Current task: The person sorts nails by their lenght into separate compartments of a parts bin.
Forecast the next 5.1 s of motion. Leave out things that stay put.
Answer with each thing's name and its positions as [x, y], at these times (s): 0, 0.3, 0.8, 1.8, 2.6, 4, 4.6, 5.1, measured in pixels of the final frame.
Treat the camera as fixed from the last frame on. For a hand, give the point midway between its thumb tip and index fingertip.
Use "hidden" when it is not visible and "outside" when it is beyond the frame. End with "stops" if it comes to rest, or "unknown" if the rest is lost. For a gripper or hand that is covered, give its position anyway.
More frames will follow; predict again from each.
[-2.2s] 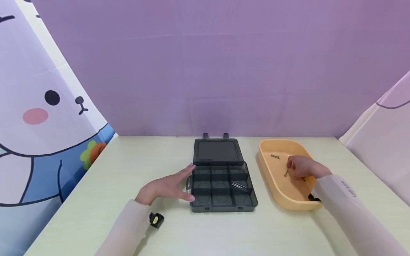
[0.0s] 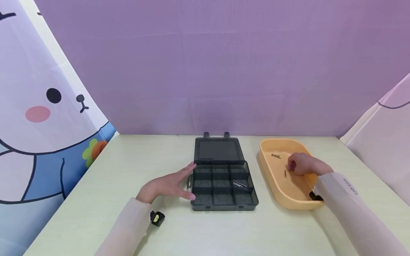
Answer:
short brass nail: hidden [292, 168] [292, 164] [286, 161] [276, 165] [251, 175] [247, 183] [243, 187]
right hand: [293, 172] [294, 170] [294, 167] [289, 165] [280, 167] [253, 176] [248, 183] [244, 188]

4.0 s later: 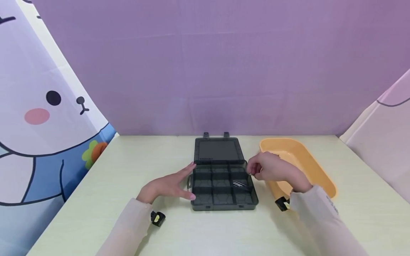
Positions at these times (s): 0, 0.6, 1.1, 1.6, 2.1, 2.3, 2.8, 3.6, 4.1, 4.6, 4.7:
short brass nail: [250, 174] [247, 182] [243, 186] [241, 188] [242, 198] stops
right hand: [252, 175] [248, 182] [244, 187] [242, 189] [242, 188] [242, 188] [242, 188] [258, 181] [270, 173] [275, 163] [276, 162]

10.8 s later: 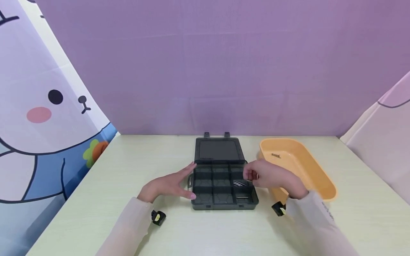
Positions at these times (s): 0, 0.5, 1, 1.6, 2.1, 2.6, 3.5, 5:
short brass nail: [247, 179] [246, 181] [242, 189] [240, 202] stops
right hand: [251, 181] [249, 183] [243, 189] [243, 189] [244, 187] [253, 179] [276, 160] [274, 158]

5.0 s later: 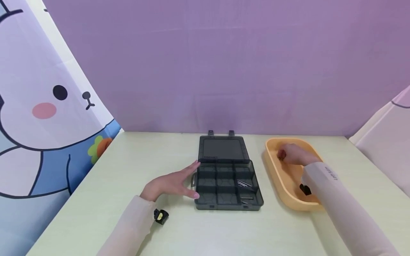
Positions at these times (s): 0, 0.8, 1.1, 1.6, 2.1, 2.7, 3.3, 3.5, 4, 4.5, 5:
short brass nail: [280, 158] [281, 161] [282, 159] [284, 156] [283, 158] [281, 160] [276, 163] [276, 163] [269, 165] [262, 168] [255, 175]
right hand: [280, 158] [282, 162] [282, 161] [286, 158] [284, 160] [281, 161] [277, 164] [277, 164] [271, 166] [263, 170] [255, 176]

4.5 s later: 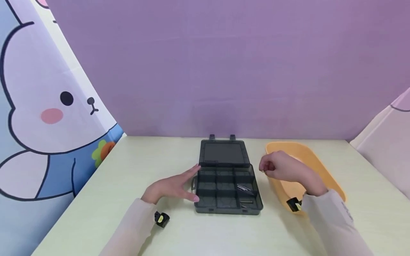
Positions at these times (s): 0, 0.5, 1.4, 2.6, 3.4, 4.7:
short brass nail: [262, 171] [255, 178] [246, 190] [251, 202] stops
right hand: [263, 173] [256, 179] [247, 190] [247, 191] [257, 185] [284, 167]

